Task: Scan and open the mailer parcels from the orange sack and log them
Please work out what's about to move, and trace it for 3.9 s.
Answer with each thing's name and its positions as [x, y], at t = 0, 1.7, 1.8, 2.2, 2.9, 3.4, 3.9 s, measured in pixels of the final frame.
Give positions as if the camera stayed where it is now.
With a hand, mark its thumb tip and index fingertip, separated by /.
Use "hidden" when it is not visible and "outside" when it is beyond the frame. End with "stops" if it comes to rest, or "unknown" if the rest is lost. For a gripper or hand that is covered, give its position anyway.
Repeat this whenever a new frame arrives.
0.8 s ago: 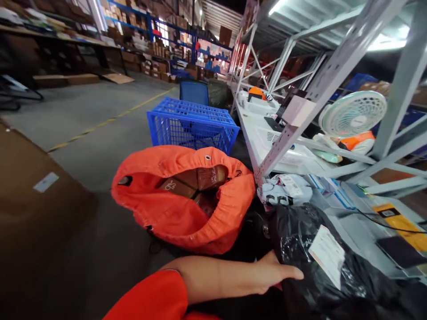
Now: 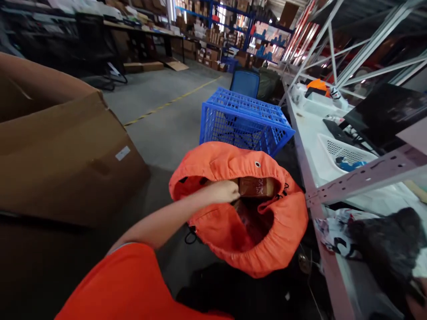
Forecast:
orange drawstring sack: [240, 206] [251, 196] [253, 193] [253, 196] [244, 240] stops
yellow Sbeauty padded mailer: hidden hidden [251, 158] [270, 142] [379, 208] hidden hidden

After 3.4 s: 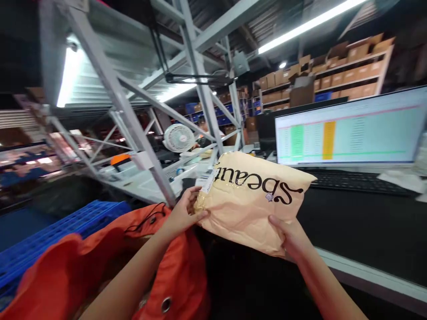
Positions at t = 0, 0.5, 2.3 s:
yellow Sbeauty padded mailer: [252, 200] [345, 190] [337, 208]
left hand: [208, 211]/[204, 191] [292, 196]/[288, 187] [340, 233]/[338, 239]
right hand: [271, 216]/[267, 199] [369, 226]/[363, 217] outside

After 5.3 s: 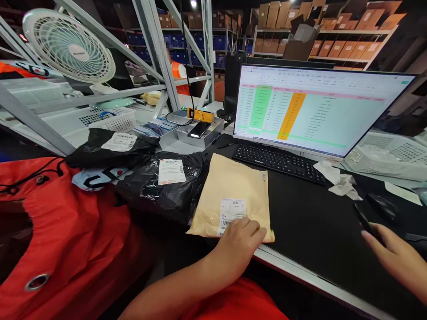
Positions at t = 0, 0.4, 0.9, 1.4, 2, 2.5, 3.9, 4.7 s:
yellow Sbeauty padded mailer: [234, 197] [243, 200] [243, 198] [245, 200] [246, 197] [248, 198] [261, 197] [268, 205]
thin black utility knife: hidden [325, 214] [273, 224] [374, 198] [371, 230] stops
left hand: [258, 240]/[266, 233] [229, 243]/[228, 256] [244, 240]/[243, 230] [241, 244]/[232, 243] [248, 207]/[246, 209] [253, 196]/[250, 200] [246, 169]/[254, 171] [284, 209]/[277, 205]

